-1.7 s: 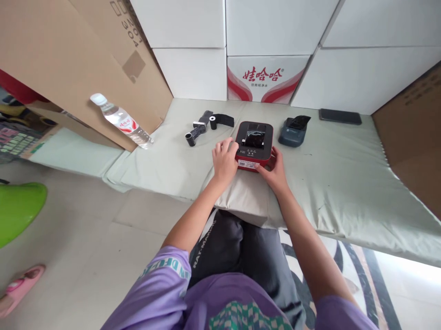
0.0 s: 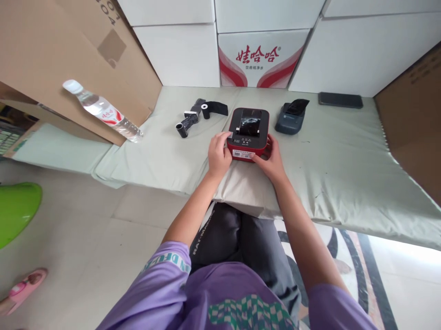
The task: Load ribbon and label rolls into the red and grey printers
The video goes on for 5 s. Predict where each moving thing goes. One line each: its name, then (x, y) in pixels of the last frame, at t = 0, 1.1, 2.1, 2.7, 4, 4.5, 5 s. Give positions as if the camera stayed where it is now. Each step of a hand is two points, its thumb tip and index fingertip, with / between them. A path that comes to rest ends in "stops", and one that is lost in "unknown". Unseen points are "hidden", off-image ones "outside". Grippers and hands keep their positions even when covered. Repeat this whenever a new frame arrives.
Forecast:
black roll with white core and scuffed tail: hidden hidden (249, 128) (249, 128) (247, 128) (213, 126) (183, 125)
left hand: (222, 149)/(232, 134) (222, 139)/(230, 140) (223, 142)/(230, 130) (221, 141)/(222, 130) (245, 132)/(249, 127) unknown
right hand: (249, 155)/(265, 133) (249, 155)/(263, 134) (282, 113)/(269, 125) (268, 114)/(263, 120) stops

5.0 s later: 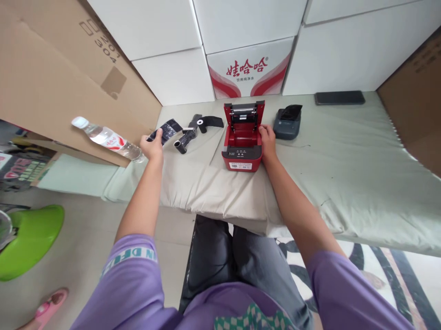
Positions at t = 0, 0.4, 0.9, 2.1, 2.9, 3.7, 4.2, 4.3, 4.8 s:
black roll with white core and scuffed tail: (182, 142) (163, 143) (161, 144) (162, 147) stops
black roll with white core and dark tail: (202, 126) (202, 126) (202, 126) hidden (201, 133) (204, 138) (200, 127) (199, 125) (203, 129)

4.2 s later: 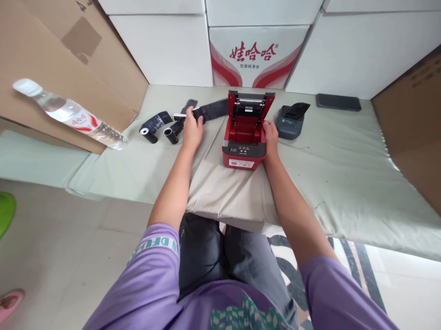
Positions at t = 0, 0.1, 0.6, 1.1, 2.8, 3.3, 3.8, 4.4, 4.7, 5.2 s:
black roll with white core and dark tail: (196, 115) (196, 112) (200, 118) (222, 113) (244, 137) hidden hidden hidden hidden hidden
left hand: (206, 116)/(199, 110) (205, 115)/(196, 108) (207, 122)/(200, 118) (222, 105)/(218, 98) (242, 135)/(240, 139) (246, 125)/(239, 130) (243, 112)/(240, 116) stops

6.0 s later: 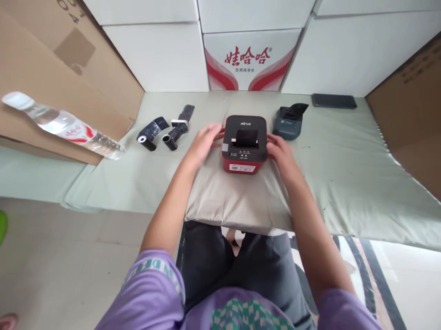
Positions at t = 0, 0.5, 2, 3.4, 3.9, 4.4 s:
red printer with black lid: (245, 144) (246, 101) stops
small grey printer: (288, 123) (288, 123) (289, 120) (241, 146) stops
left hand: (225, 125)/(229, 127) (240, 106)/(240, 96) (248, 140)/(249, 133) (229, 132)/(236, 134) (230, 141)/(237, 133) (229, 143)/(232, 147)
right hand: (261, 142)/(262, 131) (242, 118)/(258, 95) (273, 127)/(311, 108) (228, 159)/(257, 127) (233, 158)/(256, 121) (234, 158)/(255, 121)

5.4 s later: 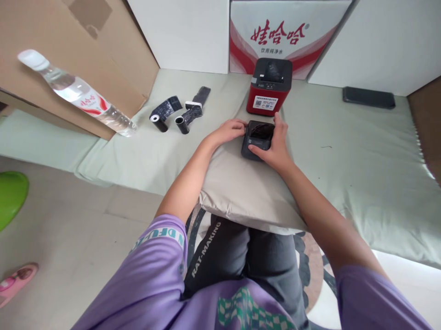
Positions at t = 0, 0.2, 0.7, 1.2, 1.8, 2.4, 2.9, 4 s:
black roll with white core and long tail: hidden hidden hidden hidden (261, 132) (261, 132) (262, 129) (210, 97)
left hand: (244, 133)/(242, 138) (243, 134)/(239, 137) (245, 132)/(238, 133) (243, 131)/(244, 134) (246, 129)/(250, 128) (249, 126)/(257, 113) (260, 127)/(261, 127) (221, 99)/(212, 88)
right hand: (247, 149)/(273, 112) (247, 149)/(272, 112) (247, 149)/(274, 111) (257, 141)/(277, 111) (274, 120)/(276, 123) (278, 117)/(273, 117) (282, 114)/(276, 120) (289, 112)/(279, 121)

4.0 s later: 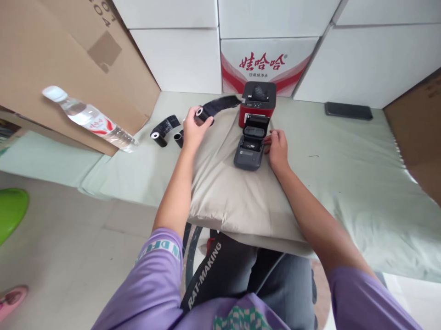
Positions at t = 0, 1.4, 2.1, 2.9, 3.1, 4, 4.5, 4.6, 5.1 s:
black ribbon roll with hollow core: (179, 139) (181, 108) (253, 141) (253, 143) (253, 145) hidden hidden hidden hidden
black roll with white core and long tail: (204, 115) (202, 128) stops
left hand: (214, 116)/(206, 107) (186, 106)/(175, 92) (250, 143)/(255, 134) (254, 132)/(254, 139) (250, 151)/(245, 148) (248, 140)/(247, 130) (237, 136)/(243, 128) (238, 139)/(247, 132) (238, 138)/(246, 129)
right hand: (275, 126)/(269, 134) (277, 126)/(268, 134) (277, 125)/(269, 134) (269, 132)/(266, 119) (268, 133)/(266, 119) (255, 144)/(256, 130) (260, 147)/(264, 133) (256, 156)/(263, 136) (240, 155)/(276, 136)

